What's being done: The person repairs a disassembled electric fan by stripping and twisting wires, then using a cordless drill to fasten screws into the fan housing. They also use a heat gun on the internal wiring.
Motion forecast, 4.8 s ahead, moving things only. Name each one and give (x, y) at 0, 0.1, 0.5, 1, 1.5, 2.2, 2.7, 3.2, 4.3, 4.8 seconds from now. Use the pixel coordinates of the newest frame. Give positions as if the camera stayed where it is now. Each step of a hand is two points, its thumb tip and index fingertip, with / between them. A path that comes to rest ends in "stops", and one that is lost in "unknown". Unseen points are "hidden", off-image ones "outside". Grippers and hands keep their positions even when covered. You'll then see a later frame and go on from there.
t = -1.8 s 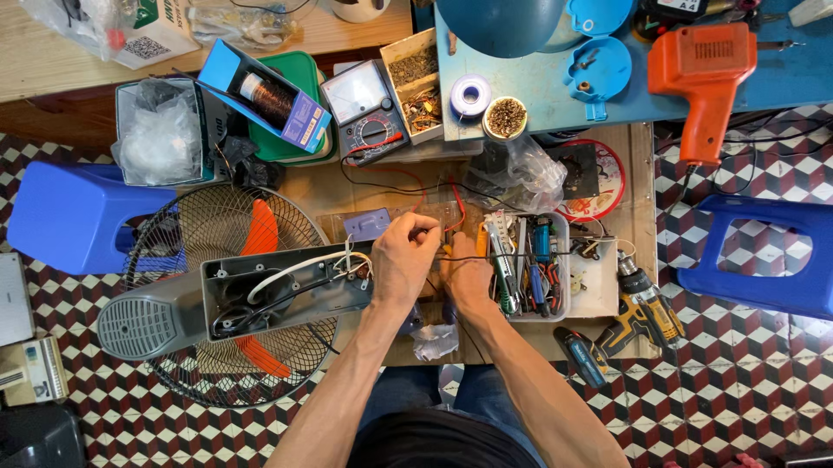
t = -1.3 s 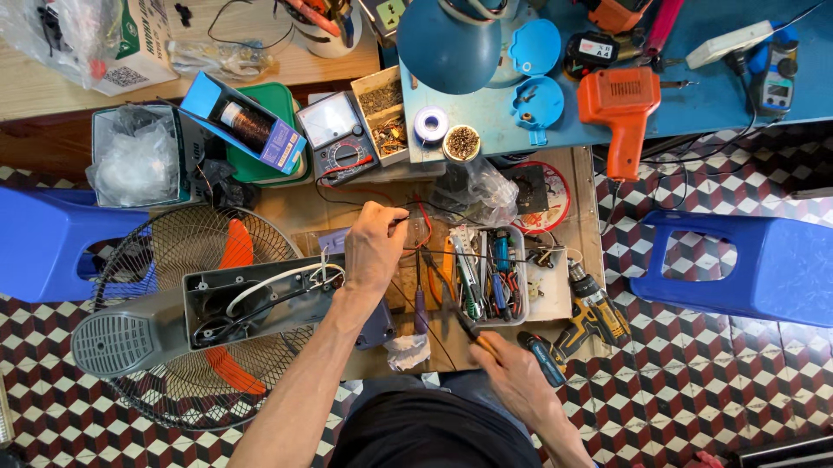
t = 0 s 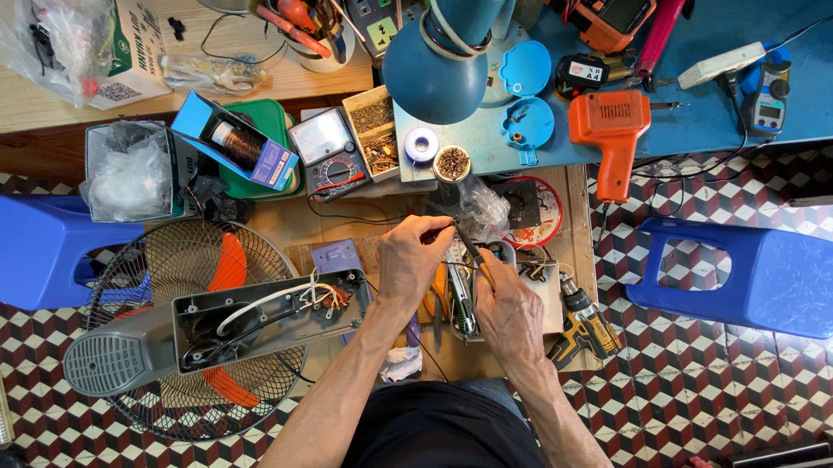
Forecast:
pliers with orange and black handles: (476, 256) (476, 257) (480, 256) (471, 270) (476, 296) (484, 295) (487, 283) (472, 275) hidden hidden
small brown rotary switch with black wire: hidden hidden hidden hidden (446, 286) (462, 293) hidden hidden (453, 262) (442, 266)
left hand: (449, 228)/(446, 220) (448, 228)/(446, 220) (446, 238)/(439, 233) (410, 228)/(422, 256) (423, 252)/(439, 288) (440, 255)/(452, 290) (421, 237)/(421, 243) (455, 262)/(450, 246) (430, 266)/(437, 261) (427, 256)/(438, 256)
right hand: (484, 275)/(483, 248) (484, 276)/(483, 247) (478, 270)/(487, 275) (463, 280)/(476, 298) (468, 291)/(477, 303) (478, 290)/(485, 301) (480, 283)/(494, 297) (471, 294)/(488, 293) (466, 250)/(455, 244) (455, 261)/(446, 260)

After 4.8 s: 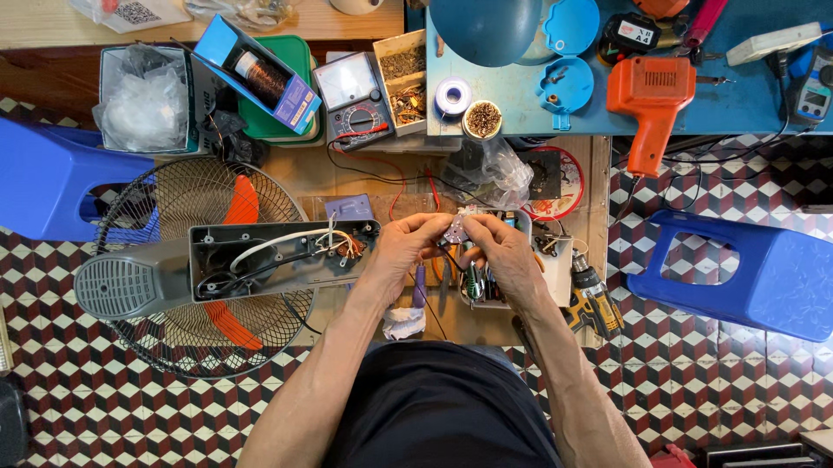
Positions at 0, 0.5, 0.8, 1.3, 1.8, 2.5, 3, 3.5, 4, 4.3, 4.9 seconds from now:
small brown rotary switch with black wire: (456, 230) (443, 225) (438, 229) (432, 234) (440, 222) (404, 184) (441, 202) (428, 204) (424, 214) stops
left hand: (441, 218)/(452, 220) (427, 217)/(435, 212) (419, 217)/(433, 214) (408, 215)/(417, 210) (418, 229)/(439, 220) (380, 179)/(395, 150) (412, 199)/(432, 180) (402, 197)/(414, 192) (402, 202)/(411, 201) (407, 202)/(416, 203) (407, 206)/(418, 206)
right hand: (470, 225)/(460, 225) (452, 250)/(462, 219) (445, 253)/(458, 222) (443, 246)/(446, 236) (432, 257)/(433, 244) (504, 276)/(503, 248) (443, 231)/(464, 197) (441, 236)/(446, 210) (455, 240)/(445, 210) (452, 244)/(448, 209) (458, 250)/(450, 215)

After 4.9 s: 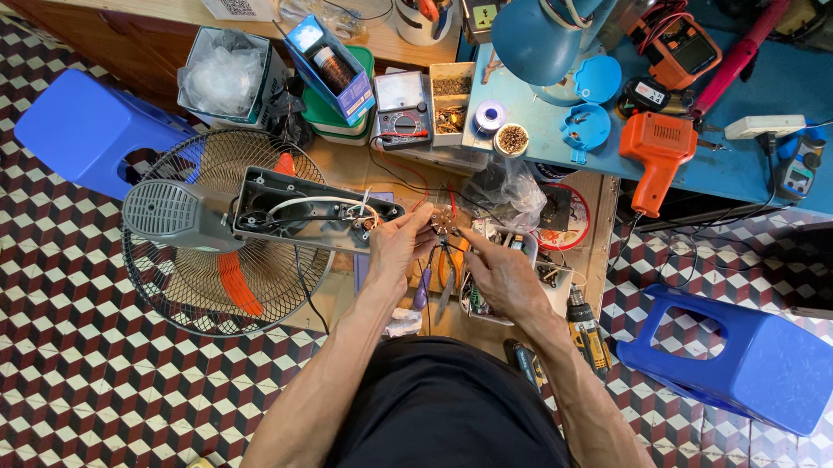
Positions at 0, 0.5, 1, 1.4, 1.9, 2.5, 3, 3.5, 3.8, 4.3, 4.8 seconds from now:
small brown rotary switch with black wire: (442, 222) (446, 225) (441, 235) (440, 245) (433, 257) (433, 264) (459, 256) (445, 256) (405, 242) (384, 231) (381, 234)
bundle of white and orange fan wires: (361, 213) (361, 213) (361, 213) (361, 213) (361, 213) (368, 220) (377, 224) (382, 220) (378, 188) (381, 189) (386, 192)
left hand: (428, 210)/(436, 215) (432, 210)/(439, 215) (427, 216)/(438, 220) (422, 227)/(435, 230) (441, 252)/(436, 237) (367, 227)/(374, 200) (376, 238)/(383, 223) (387, 235)/(384, 220) (384, 191)/(374, 188) (389, 185)/(385, 189) (396, 196)/(389, 194)
right hand: (467, 258)/(465, 226) (473, 256)/(465, 226) (457, 256)/(461, 233) (464, 248)/(454, 258) (462, 257)/(454, 266) (453, 272)/(448, 275) (486, 273)/(484, 272) (470, 273)/(465, 274) (433, 249)/(426, 249) (410, 240)/(405, 243) (411, 239)/(408, 244)

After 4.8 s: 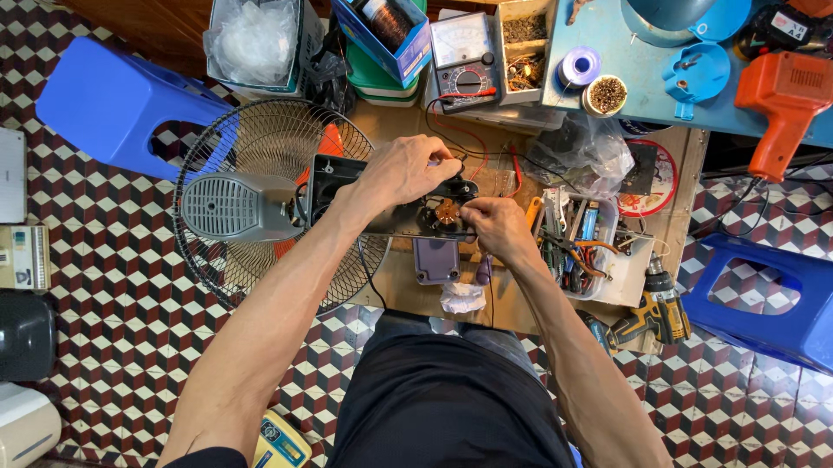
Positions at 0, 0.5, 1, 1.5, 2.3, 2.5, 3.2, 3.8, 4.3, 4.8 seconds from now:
yellow and black cordless drill: (656, 309) (656, 309) (656, 309) (656, 309) (656, 309) (656, 309) (726, 381) (698, 373) (700, 331) (697, 314)
bundle of white and orange fan wires: (449, 165) (433, 191) stops
left hand: (455, 166)/(443, 161) (435, 191)/(426, 170) (475, 193)/(480, 178) (571, 64)/(566, 54) (572, 54)/(561, 52) (581, 121)/(578, 118) (550, 278)/(545, 275) (483, 239)/(500, 238) (464, 235)/(480, 235) (479, 233)/(491, 236)
right hand: (466, 208)/(461, 213) (454, 208)/(457, 209) (505, 210)/(509, 198) (713, 197)/(732, 182) (769, 242)/(736, 242) (647, 323)/(632, 330) (669, 366)/(695, 364) (647, 354)/(631, 324) (648, 325)/(637, 303) (642, 318)/(626, 301)

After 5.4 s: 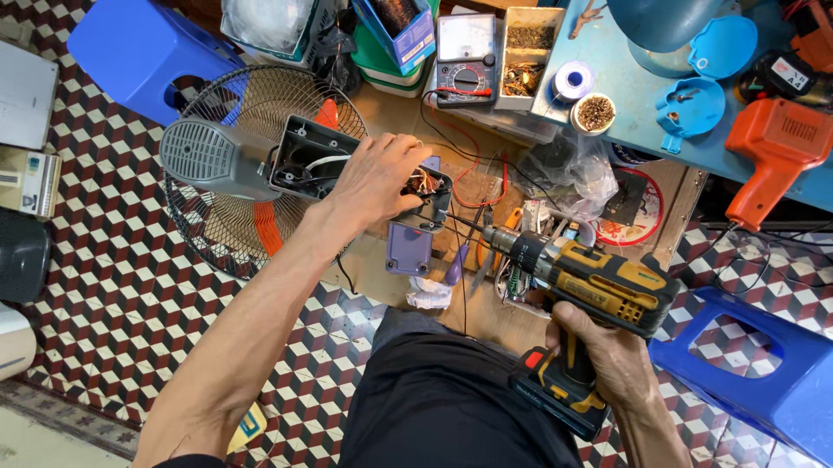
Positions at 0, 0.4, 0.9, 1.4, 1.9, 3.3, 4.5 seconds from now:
yellow and black cordless drill: (588, 296) (572, 282) (577, 282) (592, 284) (578, 274) (594, 288) (573, 289)
bundle of white and orange fan wires: (416, 181) (414, 180) (418, 182) (413, 193) (412, 198) (410, 171) (415, 144)
left hand: (416, 202)/(427, 152) (407, 202)/(412, 167) (409, 220)/(413, 174) (400, 215)/(411, 182) (393, 230)/(409, 208) (400, 201)/(408, 168) (428, 159)/(407, 131)
right hand: (557, 304)/(549, 299) (540, 291)/(532, 278) (542, 291)/(534, 282) (552, 293)/(547, 277) (540, 288)/(533, 275) (557, 303)/(547, 289) (536, 302)/(529, 291)

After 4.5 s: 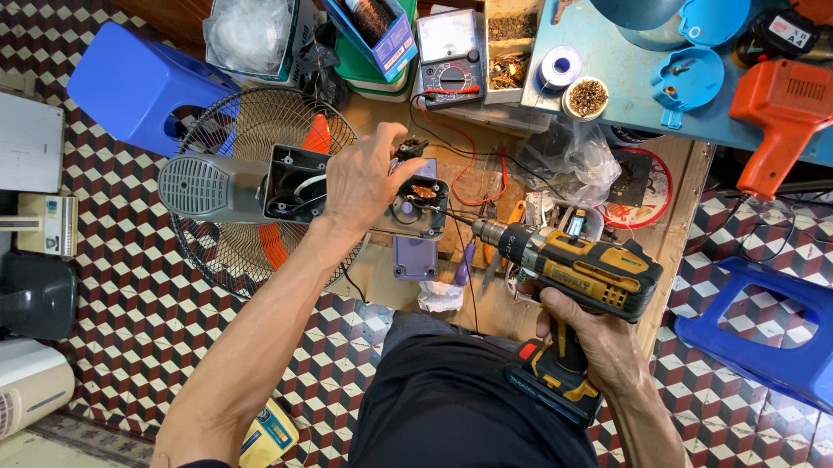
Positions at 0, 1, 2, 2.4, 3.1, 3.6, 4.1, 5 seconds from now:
yellow and black cordless drill: (581, 283) (593, 279) (559, 270) stops
small brown rotary switch with black wire: (423, 192) (423, 195) (412, 207) stops
bundle of white and orange fan wires: (407, 151) (400, 151) (409, 169) stops
left hand: (423, 163)/(399, 137) (420, 214)/(414, 189) (410, 220)/(394, 200) stops
right hand: (548, 296)/(540, 285) (559, 289)/(553, 271) (528, 280)/(520, 270) stops

